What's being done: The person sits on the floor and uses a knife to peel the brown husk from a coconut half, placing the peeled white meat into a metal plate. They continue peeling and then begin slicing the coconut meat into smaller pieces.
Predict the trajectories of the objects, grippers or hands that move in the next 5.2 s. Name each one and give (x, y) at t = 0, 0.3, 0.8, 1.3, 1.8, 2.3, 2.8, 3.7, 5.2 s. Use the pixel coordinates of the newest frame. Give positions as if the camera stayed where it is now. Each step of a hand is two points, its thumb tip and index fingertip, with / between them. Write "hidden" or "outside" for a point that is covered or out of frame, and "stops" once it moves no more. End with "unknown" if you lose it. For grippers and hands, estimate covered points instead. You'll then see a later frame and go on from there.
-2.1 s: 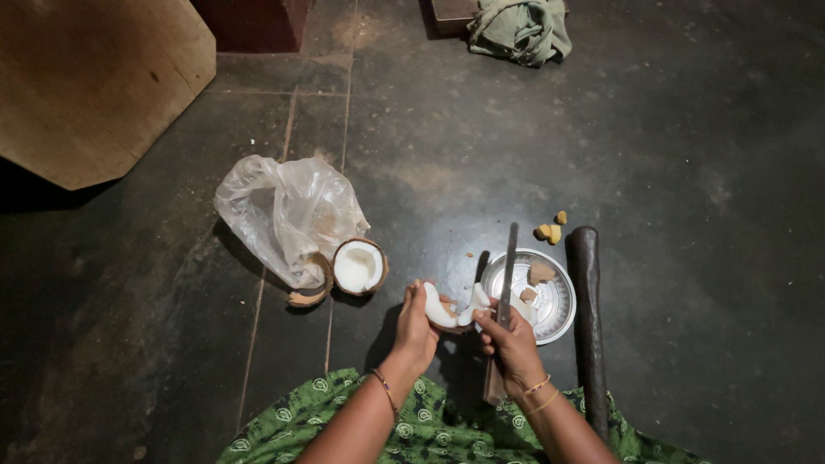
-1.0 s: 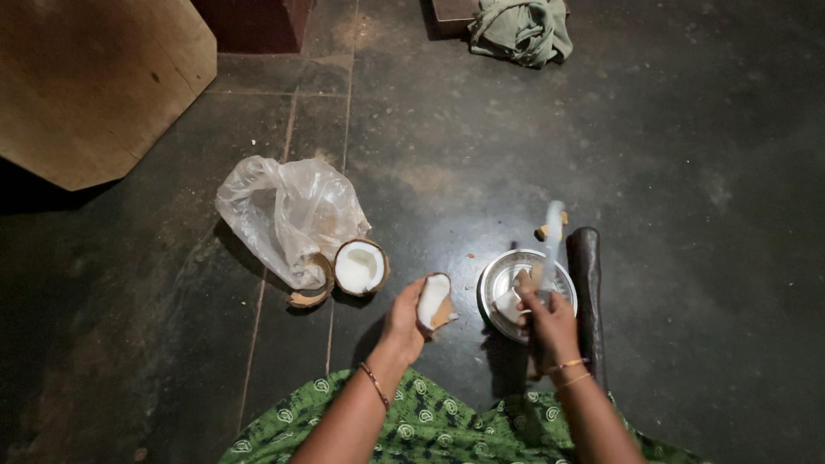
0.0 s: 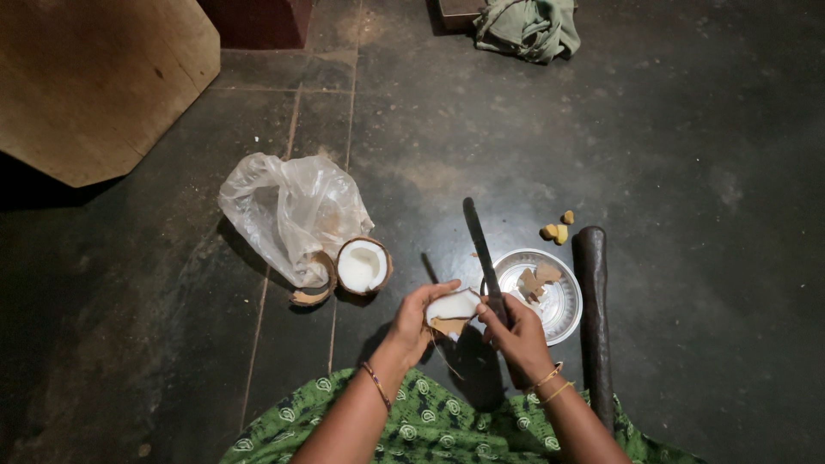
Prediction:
long kitchen knife: (494, 290) (496, 290) (491, 287) (479, 289) (471, 295) (468, 299) (463, 311) (463, 316) (453, 314)
brown coconut shell piece: (450, 320) (450, 318) (446, 318) (437, 310) (439, 309) (436, 313) (440, 324) (440, 326) (443, 340)
curved coconut meat piece: (451, 305) (452, 304) (448, 304) (438, 294) (440, 292) (439, 298) (443, 310) (442, 311) (444, 319)
left hand: (436, 286)/(461, 283) (435, 285)/(449, 270) (427, 278)/(457, 286) (431, 278)/(438, 269) (429, 277)/(436, 264) (429, 280)/(437, 269) (438, 296)/(437, 288) (438, 294)/(443, 299) (455, 313)/(456, 315)
right hand: (480, 309)/(479, 305) (483, 307)/(479, 306) (477, 310)/(476, 302) (482, 310)/(477, 321) (472, 317)/(480, 319) (468, 319)/(478, 326) (462, 332)/(473, 338) (460, 335)/(469, 347) (456, 339)/(461, 341)

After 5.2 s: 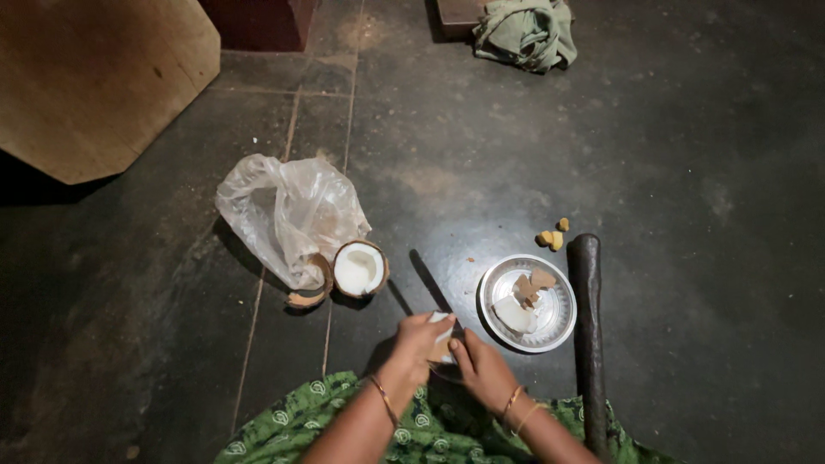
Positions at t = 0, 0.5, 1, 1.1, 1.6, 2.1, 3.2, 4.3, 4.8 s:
long kitchen knife: (451, 318) (460, 319) (460, 316) (458, 315) (458, 316) (457, 322) (452, 337) (516, 299) (517, 305)
brown coconut shell piece: (441, 344) (435, 343) (434, 343) (434, 345) (436, 343) (437, 345) (440, 315) (429, 317) (435, 311)
curved coconut meat piece: (442, 324) (445, 332) (448, 331) (447, 333) (446, 335) (443, 335) (427, 342) (481, 310) (519, 295)
left hand: (453, 317)/(454, 320) (451, 309)/(454, 316) (453, 310)/(451, 317) (454, 309)/(452, 321) (454, 312)/(455, 318) (451, 311)/(454, 316) (435, 285)/(445, 299) (409, 280)/(438, 292) (381, 282)/(439, 281)
right hand: (453, 344)/(459, 346) (461, 336)/(461, 353) (464, 342)/(464, 351) (462, 343)/(464, 353) (461, 341)/(471, 344) (462, 348)/(465, 354) (463, 349)/(464, 371) (493, 323)/(500, 319) (490, 318)/(498, 317)

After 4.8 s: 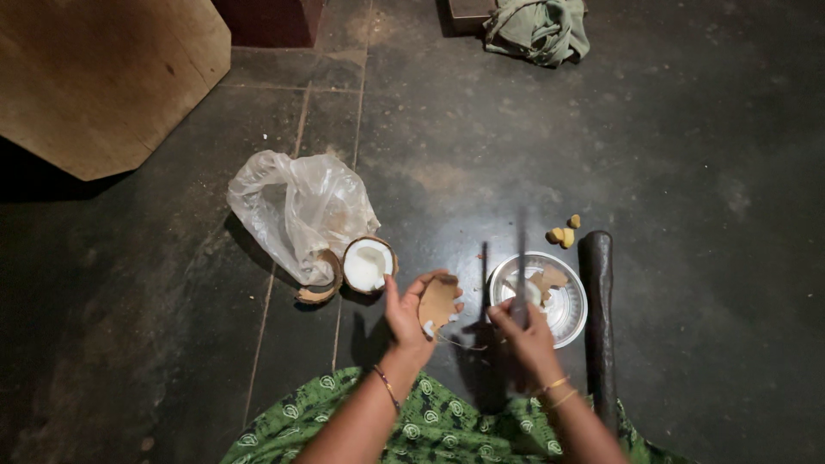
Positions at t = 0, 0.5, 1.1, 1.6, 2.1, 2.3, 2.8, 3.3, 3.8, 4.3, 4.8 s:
long kitchen knife: (521, 299) (486, 319) (481, 321) (490, 317) (566, 291) (571, 290) (577, 296) (532, 293) (500, 292) (490, 299) (492, 292)
round steel plate: (538, 300) (538, 300) (538, 300) (538, 300) (538, 300) (538, 300) (535, 298) (492, 299) (464, 310) (468, 303) (468, 303)
brown coconut shell piece: (438, 304) (451, 313) (442, 310) hidden hidden hidden hidden (391, 305) stops
curved coconut meat piece: (522, 287) (520, 293) (520, 293) (520, 293) (520, 293) (520, 293) (520, 293) (520, 293) (461, 298) (467, 299) (475, 301)
left hand: (384, 275)/(443, 274) (410, 291)/(461, 288) (398, 284)/(447, 281) (411, 291)/(412, 279) (399, 301)/(411, 281) (421, 285)/(419, 272) (426, 281)/(426, 274) (447, 302)/(445, 290) (451, 309)/(452, 298) stops
right hand: (493, 312)/(502, 311) (445, 341)/(467, 329) (464, 337)/(466, 326) (462, 335)/(473, 329) (541, 315)/(546, 303) (547, 312)/(558, 300) (558, 313)/(567, 309) (519, 329)/(529, 307) (489, 327)/(498, 316) (484, 328)/(495, 320) (477, 316)/(487, 305)

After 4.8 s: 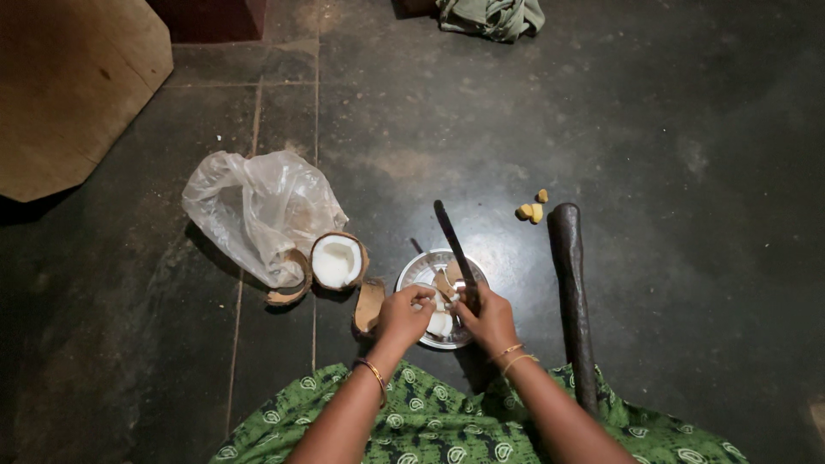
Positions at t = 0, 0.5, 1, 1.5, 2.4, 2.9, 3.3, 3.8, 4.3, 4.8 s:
long kitchen knife: (468, 278) (459, 282) (468, 270) (463, 273) (456, 271) (458, 273) (458, 276) (448, 281) (457, 273) (453, 275)
curved coconut meat piece: (432, 295) (437, 283) (452, 219) (485, 200) (474, 222) (460, 220) (457, 224) (445, 229) (436, 233) (433, 231)
left hand: (431, 304)/(431, 293) (427, 284)/(428, 282) (416, 262)/(413, 247) (418, 273)/(423, 261) (425, 279)/(428, 269) (426, 278)/(430, 267) (428, 280)/(430, 271) stops
right hand: (455, 304)/(464, 291) (453, 305)/(451, 290) (471, 280)/(461, 289) (441, 294)/(457, 300) (441, 293)/(448, 277) (444, 293)/(451, 287) (445, 291)/(447, 289) (445, 290)/(459, 310) (440, 297)/(453, 296) (444, 292)/(447, 294)

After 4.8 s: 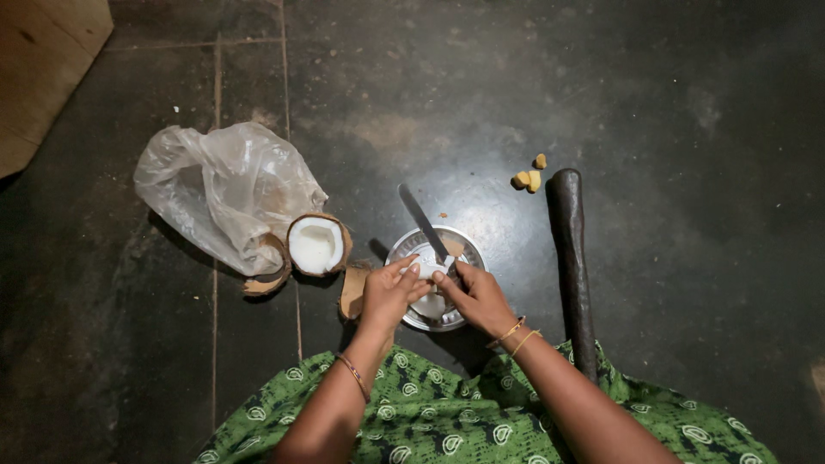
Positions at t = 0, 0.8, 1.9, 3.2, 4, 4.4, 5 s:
right hand: (437, 277)/(439, 278) (432, 284)/(441, 284) (433, 281)/(452, 301) (431, 282)/(451, 297) (434, 280)/(449, 308) (430, 287)/(441, 288) (430, 284)/(437, 284)

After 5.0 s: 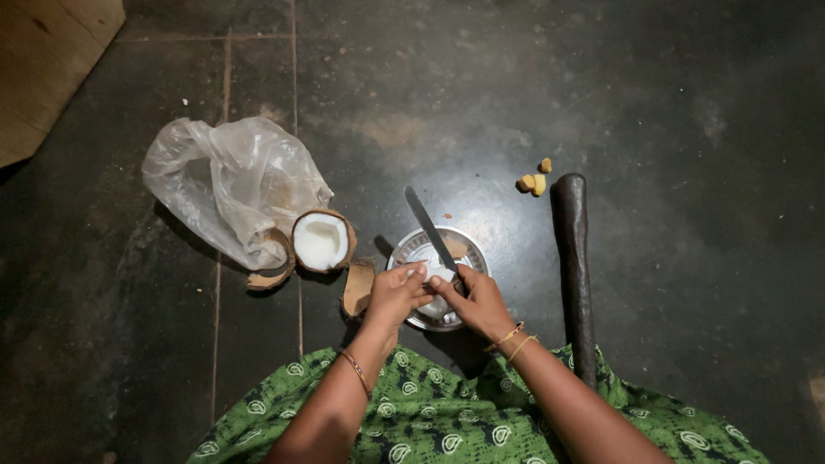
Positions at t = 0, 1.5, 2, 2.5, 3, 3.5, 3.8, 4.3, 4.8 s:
right hand: (433, 282)/(440, 282) (432, 283)/(442, 290) (436, 280)/(436, 290) (436, 279)/(446, 303) (432, 286)/(447, 295) (434, 283)/(438, 291) (434, 281)/(438, 297) (436, 280)/(443, 304) (431, 283)/(444, 294)

